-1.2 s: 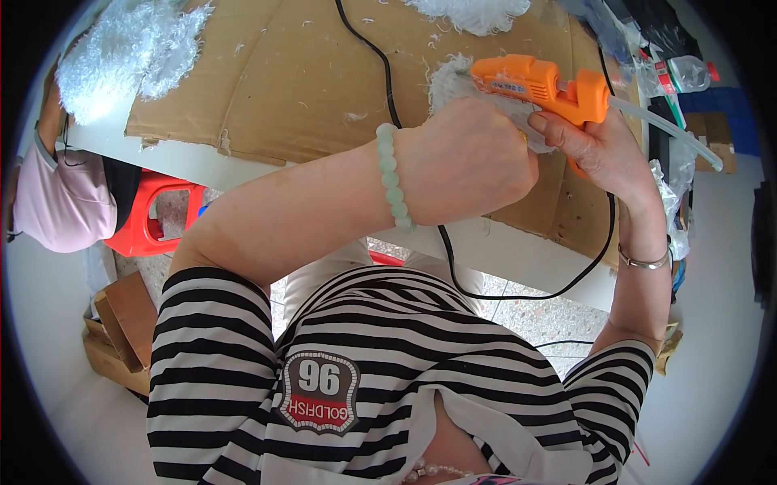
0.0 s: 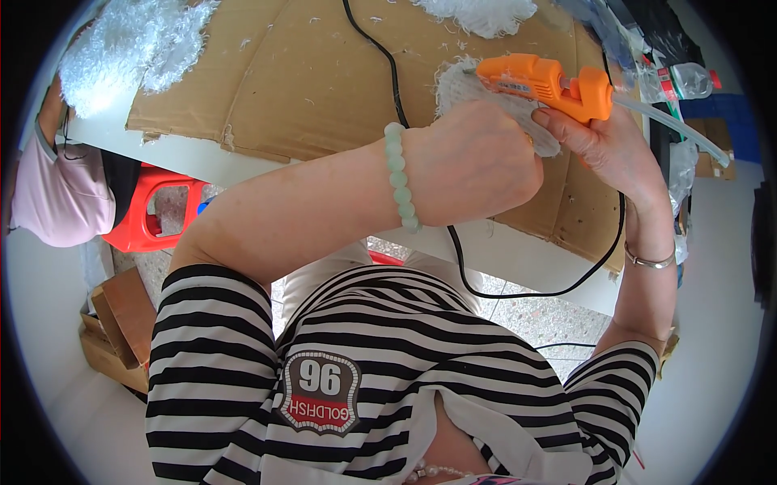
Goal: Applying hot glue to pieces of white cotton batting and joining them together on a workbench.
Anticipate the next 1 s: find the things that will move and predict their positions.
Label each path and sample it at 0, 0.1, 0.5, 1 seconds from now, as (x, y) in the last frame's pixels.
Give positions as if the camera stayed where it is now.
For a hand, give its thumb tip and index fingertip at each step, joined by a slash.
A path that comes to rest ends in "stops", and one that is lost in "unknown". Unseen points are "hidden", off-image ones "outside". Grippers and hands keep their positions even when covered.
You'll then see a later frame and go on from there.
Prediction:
orange hot glue gun: (554, 85) (555, 86) (595, 94) (602, 120)
left hand: (498, 172)/(495, 168) (498, 172)/(495, 167) (498, 171)/(497, 164) (490, 154)/(487, 150)
right hand: (539, 122)/(542, 96) (540, 123)/(543, 95) (579, 122)/(574, 117) (602, 112)/(566, 110)

